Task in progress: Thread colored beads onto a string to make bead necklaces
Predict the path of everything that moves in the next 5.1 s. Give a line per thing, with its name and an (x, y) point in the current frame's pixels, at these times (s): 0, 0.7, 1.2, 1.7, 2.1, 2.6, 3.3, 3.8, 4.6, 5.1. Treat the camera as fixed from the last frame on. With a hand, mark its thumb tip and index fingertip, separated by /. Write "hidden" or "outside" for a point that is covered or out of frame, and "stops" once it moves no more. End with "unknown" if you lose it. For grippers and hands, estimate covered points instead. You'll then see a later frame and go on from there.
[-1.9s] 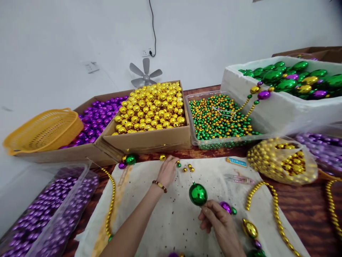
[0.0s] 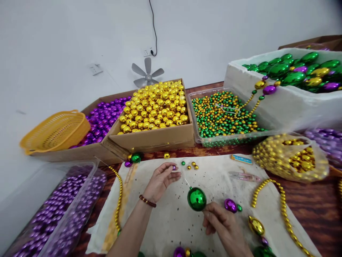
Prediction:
long beading needle: (188, 183) (186, 187) (189, 185) (191, 190) (182, 164) (162, 162) (169, 95) (154, 96) (158, 167) (179, 194)
large green bead: (197, 199) (196, 202) (199, 198) (200, 204) (202, 198) (192, 196) (216, 205) (218, 209) (220, 211) (220, 211)
small purple bead: (174, 168) (174, 170) (190, 187) hidden hidden hidden (208, 199) hidden hidden (206, 205)
multicolored bead necklace: (198, 255) (198, 255) (198, 255) (198, 255) (198, 255) (198, 255) outside outside (240, 214) (240, 214)
left hand: (173, 167)/(176, 165) (173, 170)/(176, 165) (186, 181)/(189, 182) (186, 184)/(191, 184) (182, 181)/(185, 174) (208, 198)/(203, 200) (220, 203)/(214, 190) (208, 196)/(214, 204) (140, 172)/(141, 169) (143, 162)/(140, 153)
right hand: (205, 209)/(205, 221) (205, 212)/(204, 223) (208, 207)/(207, 216) (202, 197)/(195, 195) (194, 183)/(196, 192) (183, 181)/(185, 189) (184, 136)/(180, 149) (168, 125)/(170, 138) (167, 188)/(161, 191) (185, 213)/(184, 218)

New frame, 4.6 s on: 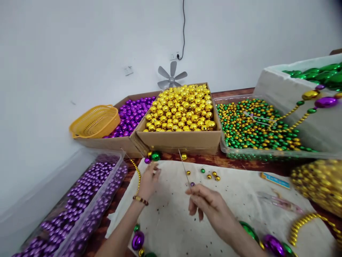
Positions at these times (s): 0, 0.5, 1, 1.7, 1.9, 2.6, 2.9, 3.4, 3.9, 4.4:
long beading needle: (184, 168) (201, 202) (199, 203) (198, 204) (197, 199) (201, 202) (202, 202) (203, 205) (201, 209) (203, 209)
medium gold bead: (150, 153) (150, 153) (150, 153) (153, 154) (160, 157) (168, 163) (165, 166) (190, 192) (191, 186) (189, 178)
medium purple bead: (148, 160) (148, 160) (148, 161) hidden hidden (170, 170) stops
large green bead: (156, 156) (160, 156) (182, 158) stops
left hand: (161, 169)/(161, 167) (162, 160)/(160, 151) (147, 159)/(145, 156) (155, 156)/(152, 153) (161, 161)/(160, 155) (169, 165)/(168, 159) (167, 168)/(167, 162) (190, 194)/(190, 185) (189, 186)/(191, 180) (185, 178)/(189, 173)
right hand: (194, 194)/(187, 195) (208, 224)/(204, 229) unknown

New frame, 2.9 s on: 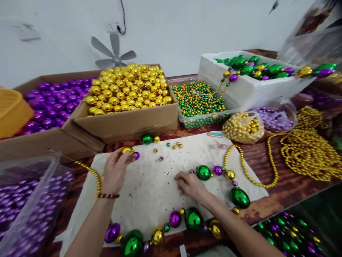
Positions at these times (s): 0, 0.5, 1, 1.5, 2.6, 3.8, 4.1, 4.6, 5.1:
long beading needle: (171, 170) (172, 168) (170, 172) (172, 172) (174, 159) (168, 164) (166, 161) (166, 165) (163, 165)
medium gold bead: (127, 151) (159, 163) (159, 157) (155, 152) (178, 166) (177, 172) (173, 169) (173, 173) (173, 176)
small green bead: (168, 144) (168, 144) (168, 144) (168, 144) (168, 144) (156, 149) (164, 159) (167, 167) (167, 171)
left hand: (129, 152)/(129, 147) (158, 163)/(157, 158) (156, 157)/(158, 152) (151, 153)/(155, 148) (164, 150)/(165, 147) (155, 147)/(159, 145) (164, 155)/(167, 153) (134, 153)/(134, 151) (140, 151)/(137, 151)
right hand: (180, 181)/(175, 181) (182, 181)/(176, 183) (183, 184)/(177, 186) (187, 187)/(183, 190) (183, 173)/(180, 177) (185, 180)/(180, 182) (181, 177)/(176, 180) (180, 179)/(177, 185) (179, 182)/(177, 188)

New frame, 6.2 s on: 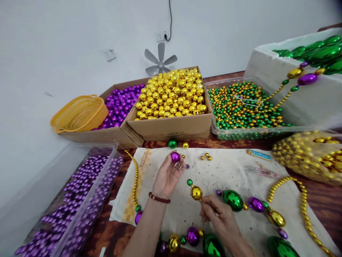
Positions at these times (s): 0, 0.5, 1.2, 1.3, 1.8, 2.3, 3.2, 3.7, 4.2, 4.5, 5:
long beading needle: (187, 178) (186, 178) (186, 178) (186, 179) (188, 179) (188, 176) (188, 175) (188, 176) (180, 176) (179, 173) (164, 152)
small green bead: (190, 182) (189, 182) (187, 180) (188, 180) (189, 179) (190, 180) (191, 178) (190, 179) (193, 190) (195, 193) (190, 193)
medium purple bead: (175, 157) (175, 159) (177, 164) (177, 166) (184, 171) (185, 172) (185, 170) (185, 172) (188, 187) (190, 191) (192, 195)
small gold bead: (183, 156) (183, 156) (183, 156) (183, 156) (183, 156) (181, 156) (175, 156) (180, 165) (184, 181) hidden hidden
left hand: (171, 156)/(175, 152) (172, 159)/(174, 153) (174, 165)/(175, 158) (174, 166)/(176, 158) (181, 172)/(183, 165) (185, 159)/(185, 155) (173, 157)/(176, 154) (178, 162)/(181, 163) (175, 170)/(178, 169) (177, 169)/(180, 168) (192, 184)/(194, 182)
right hand: (204, 204)/(201, 208) (202, 203)/(199, 208) (202, 197)/(198, 204) (201, 197)/(198, 204) (200, 195)/(200, 200) (203, 191)/(203, 198) (204, 193)/(204, 201) (202, 193)/(203, 198) (207, 192)/(202, 188) (189, 179)/(183, 178) (180, 175)/(186, 185)

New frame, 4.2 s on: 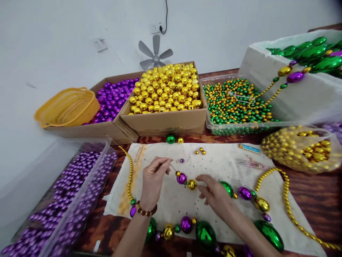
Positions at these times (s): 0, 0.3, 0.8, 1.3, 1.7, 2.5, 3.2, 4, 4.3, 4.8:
long beading needle: (174, 169) (173, 166) (158, 145) (166, 98) (192, 105) (229, 113) (188, 149) (169, 163) (169, 165) (170, 167)
small green bead: (186, 182) (189, 185) (184, 185) (179, 185) stops
medium purple bead: (182, 178) (183, 182) (186, 185) (190, 190) (176, 180) (173, 182) (173, 187) stops
small gold bead: (178, 173) hidden hidden hidden hidden hidden (169, 178) stops
large green bead: (170, 138) (170, 138) (170, 138) (170, 138) (170, 138) (170, 138) (171, 139) (148, 146) (147, 146) (142, 148)
multicolored bead necklace: (206, 235) (206, 235) (206, 235) (207, 236) (207, 235) (205, 235) (181, 224) stops
left hand: (169, 163)/(172, 162) (170, 161)/(174, 161) (185, 176)/(187, 174) (192, 181)/(197, 179) (174, 173)/(178, 175) (170, 175)/(170, 181) (173, 134)/(168, 138) (145, 145)/(152, 143) (145, 146)/(150, 142) (147, 148)/(147, 138)
right hand: (200, 184)/(195, 181) (183, 172)/(177, 171) (174, 166)/(179, 176) (183, 135)/(178, 146) (208, 136)/(201, 143) (222, 138)/(217, 137) (194, 169)/(189, 169) (183, 185)/(177, 184) (183, 185)/(178, 184) (181, 184)/(177, 184)

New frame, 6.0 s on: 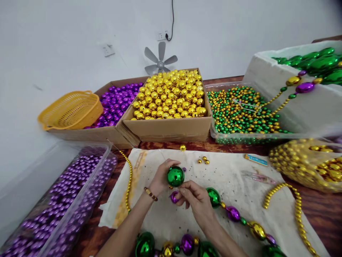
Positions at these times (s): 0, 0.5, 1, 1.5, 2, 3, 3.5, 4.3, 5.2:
long beading needle: (170, 168) (171, 163) (163, 171) (162, 157) (164, 140) (187, 140) (174, 143) (154, 148) hidden
large green bead: (175, 176) (175, 175) (167, 185) (163, 174) (163, 165) (146, 177) (144, 176) stops
small purple bead: (184, 169) (161, 154) (153, 155) (164, 159) hidden hidden hidden (151, 169) (151, 169)
left hand: (181, 173)/(182, 165) (160, 153)/(164, 153) (147, 154)/(152, 152) (160, 157)/(166, 155) (166, 145)/(171, 145) (154, 159)/(158, 164) (155, 168)/(155, 168) (153, 152)/(153, 153) (108, 190)/(105, 193)
right hand: (182, 187)/(180, 193) (186, 185)/(184, 191) (180, 193)/(180, 200) (177, 178)/(179, 182) (179, 161)/(178, 163) (185, 151)/(184, 153) (183, 170)/(184, 175) (179, 175)/(180, 179) (180, 154)/(180, 155)

